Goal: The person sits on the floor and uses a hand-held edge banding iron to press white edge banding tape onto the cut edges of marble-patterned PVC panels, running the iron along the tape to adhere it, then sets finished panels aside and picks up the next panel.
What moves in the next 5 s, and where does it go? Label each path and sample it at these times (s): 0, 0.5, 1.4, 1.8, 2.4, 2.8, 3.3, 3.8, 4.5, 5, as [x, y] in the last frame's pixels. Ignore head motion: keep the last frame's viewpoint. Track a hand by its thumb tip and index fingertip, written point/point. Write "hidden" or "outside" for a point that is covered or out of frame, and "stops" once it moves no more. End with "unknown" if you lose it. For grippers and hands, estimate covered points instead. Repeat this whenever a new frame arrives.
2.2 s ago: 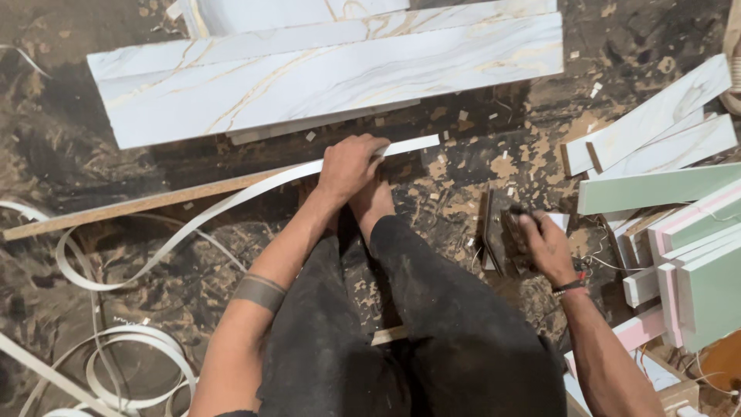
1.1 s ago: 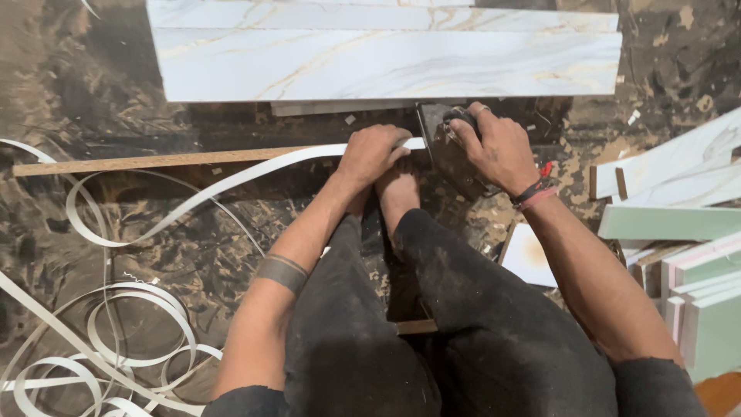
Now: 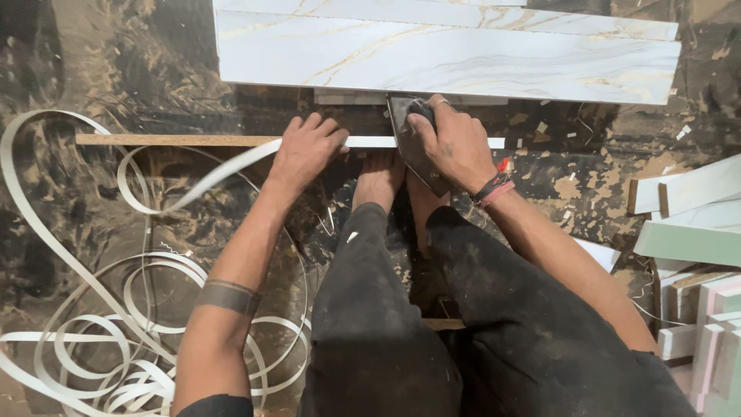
dark metal hand iron: [419, 139] [471, 164] [468, 158] [556, 152] [405, 168] [379, 170] [396, 169] [426, 171] [508, 165] [570, 243]
long narrow marble-patterned panel: [289, 142] [343, 177] [342, 181] [329, 181] [345, 179] [345, 180] [343, 180] [336, 182] [328, 186] [338, 182]
white edge banding tape: [208, 183] [270, 231] [280, 233] [271, 235] [254, 244] [214, 238] [214, 240] [213, 236] [223, 238] [238, 234]
left hand: [343, 148]/[344, 135] [384, 178]/[389, 160] [390, 183]/[389, 166] [392, 182]/[391, 165] [376, 183]/[369, 172] [338, 188]/[331, 175] stops
right hand: [414, 117]/[431, 112] [464, 148]/[481, 131] [459, 144]/[471, 133] [551, 125]/[568, 118] [402, 142]/[422, 137] [378, 148]/[394, 137] [402, 152]/[411, 135] [433, 146]/[443, 130] [504, 148]/[513, 129] [571, 237]/[569, 225]

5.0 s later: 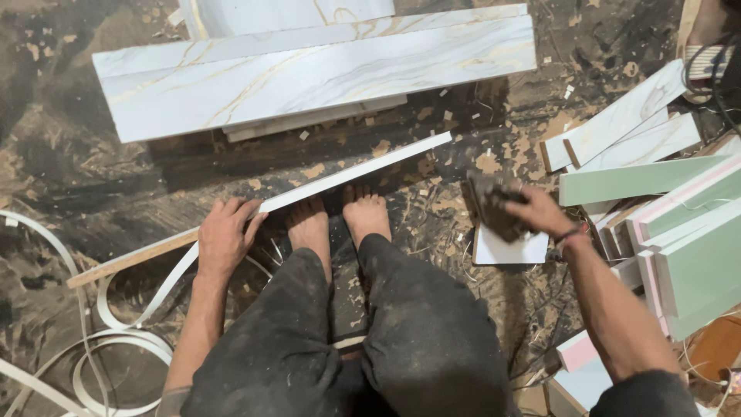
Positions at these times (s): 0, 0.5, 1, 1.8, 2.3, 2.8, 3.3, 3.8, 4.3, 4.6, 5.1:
dark metal hand iron: [498, 208] [491, 232] stops
long narrow marble-patterned panel: [266, 206] [271, 204] [272, 200] [279, 198] [278, 198] [279, 198] [278, 200] [272, 202] stops
right hand: [500, 204]/[498, 194] [437, 152]/[442, 126] [440, 154]/[441, 145] [296, 173]/[309, 167] [390, 134]/[394, 136] [325, 165]/[334, 165] [452, 96]/[443, 121] [463, 147]/[460, 149] [453, 153]/[464, 152] [459, 145]/[460, 150] [459, 143]/[455, 144]

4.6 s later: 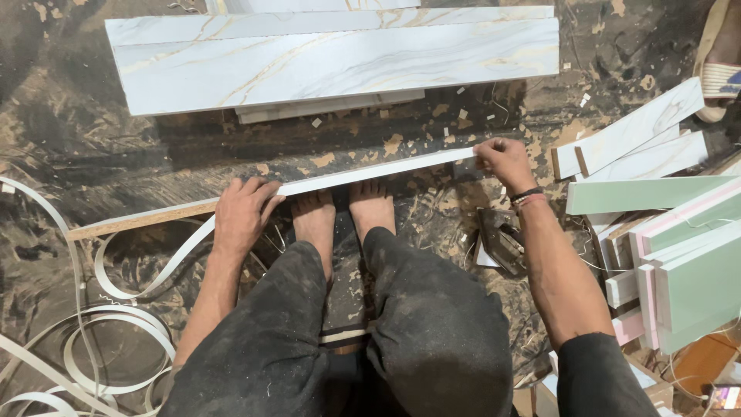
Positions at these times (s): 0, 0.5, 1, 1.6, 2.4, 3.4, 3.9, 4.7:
long narrow marble-patterned panel: [278, 190] [278, 190] [278, 192] [277, 187] [283, 187] [448, 154] [463, 144] [430, 128]
white edge banding tape: [176, 262] [176, 261] [175, 264] [176, 255] [175, 252] [209, 234] [213, 219] [198, 207]
left hand: [282, 198]/[277, 184] [283, 199]/[278, 185] [281, 199]/[276, 186] [280, 197]/[276, 184] [282, 196]/[278, 184] [317, 191]/[313, 178] [331, 180]/[326, 161] [298, 150]/[286, 145]
right hand: [474, 146]/[475, 151] [474, 143]/[470, 144] [460, 152]/[453, 155] [431, 115]/[443, 139] [426, 150]/[420, 128] [489, 164]/[497, 138] [515, 241]/[526, 234] [472, 163]/[479, 128]

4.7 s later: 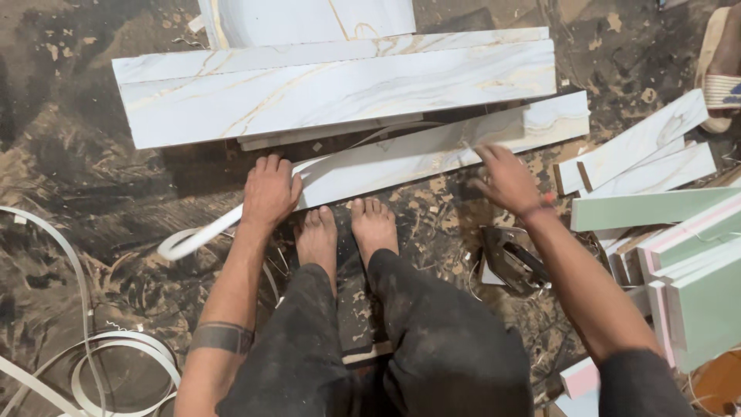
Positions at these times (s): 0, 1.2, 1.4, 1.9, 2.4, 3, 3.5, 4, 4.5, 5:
dark metal hand iron: [515, 259] [515, 259] [515, 259] [510, 255] [466, 201] [347, 197] [346, 198] [507, 165] [382, 187] [377, 188]
long narrow marble-patterned panel: [431, 151] [393, 189] [395, 190] [393, 193] [381, 196] [380, 198] [382, 203] [425, 189] [435, 188] [426, 193]
white edge banding tape: [203, 236] [193, 242] [203, 243] [201, 243] [193, 248] [191, 252] [162, 242] [210, 229] [206, 231] [188, 232]
left hand: [300, 176]/[289, 172] [337, 210]/[336, 195] [336, 207]/[335, 192] [333, 210]/[332, 198] [334, 211]/[331, 199] [328, 213]/[327, 201] [271, 226]/[264, 214] [335, 213]/[330, 204] [333, 213]/[328, 202] [290, 220]/[286, 209]
right hand: [474, 183]/[480, 148] [433, 191]/[437, 173] [495, 193]/[509, 196] [519, 257]/[527, 251] [482, 183]/[488, 178] [357, 178]/[369, 173] [355, 180]/[365, 179] [525, 140]/[524, 138] [392, 170]/[401, 164] [390, 174]/[394, 167]

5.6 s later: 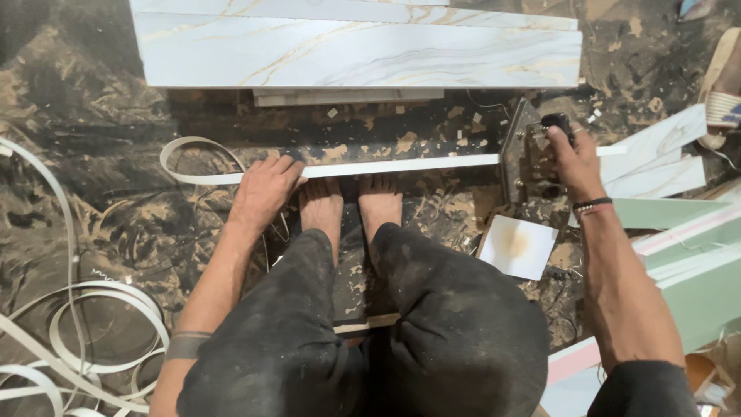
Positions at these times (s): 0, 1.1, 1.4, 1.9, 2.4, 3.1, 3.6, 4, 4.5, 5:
dark metal hand iron: [533, 153] [304, 160] [298, 161] [295, 165] [297, 164] [297, 164] [300, 162] [398, 155] [527, 170] [505, 249]
long narrow marble-patterned panel: [440, 163] [438, 165] [435, 165] [435, 167] [442, 165] [442, 165] [442, 165] [459, 163] [467, 161] [469, 159]
white edge banding tape: [203, 180] [189, 177] [191, 181] [193, 182] [193, 183] [150, 187] [134, 217] stops
left hand: [305, 181]/[299, 169] [281, 172]/[272, 171] [283, 170]/[274, 173] [282, 169]/[274, 173] [276, 169]/[271, 170] [209, 199]/[199, 186] [253, 181]/[254, 155] [295, 180]/[291, 165] [296, 181]/[291, 167] [307, 176]/[300, 165]
right hand: [550, 130]/[548, 133] [303, 148]/[312, 144] [296, 149]/[307, 144] [293, 150]/[303, 144] [295, 149]/[306, 144] [293, 150]/[304, 141] [301, 153]/[310, 143] [405, 145]/[413, 136] [534, 166]/[541, 162] [506, 249]/[514, 241]

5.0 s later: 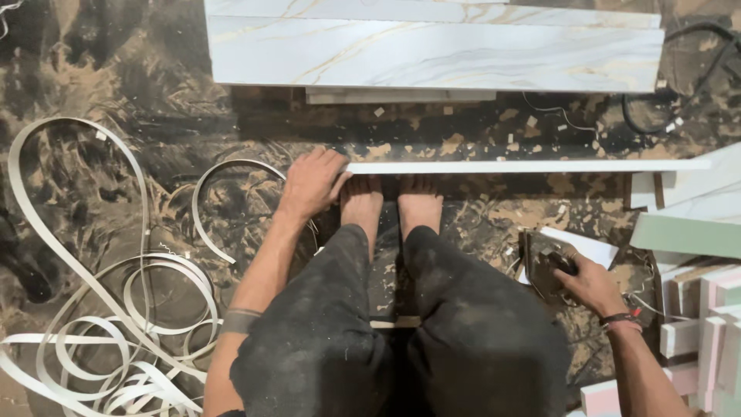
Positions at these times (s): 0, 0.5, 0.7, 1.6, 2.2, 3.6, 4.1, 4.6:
long narrow marble-patterned panel: [515, 167] [515, 164] [511, 164] [513, 163] [513, 165] [529, 158] [528, 157] [514, 166]
left hand: [349, 174]/[343, 163] [348, 175]/[342, 162] [338, 172]/[336, 161] [404, 186]/[411, 158] [316, 170]/[294, 139] [361, 136]/[350, 144] [368, 130]/[355, 141] [355, 140]/[349, 143]
right hand: [552, 264]/[563, 256] [396, 176]/[399, 161] [466, 143]/[471, 144] [438, 120]/[441, 124] [451, 128]/[456, 140] [389, 139]/[401, 129] [454, 136]/[468, 118] [457, 194]/[466, 195]

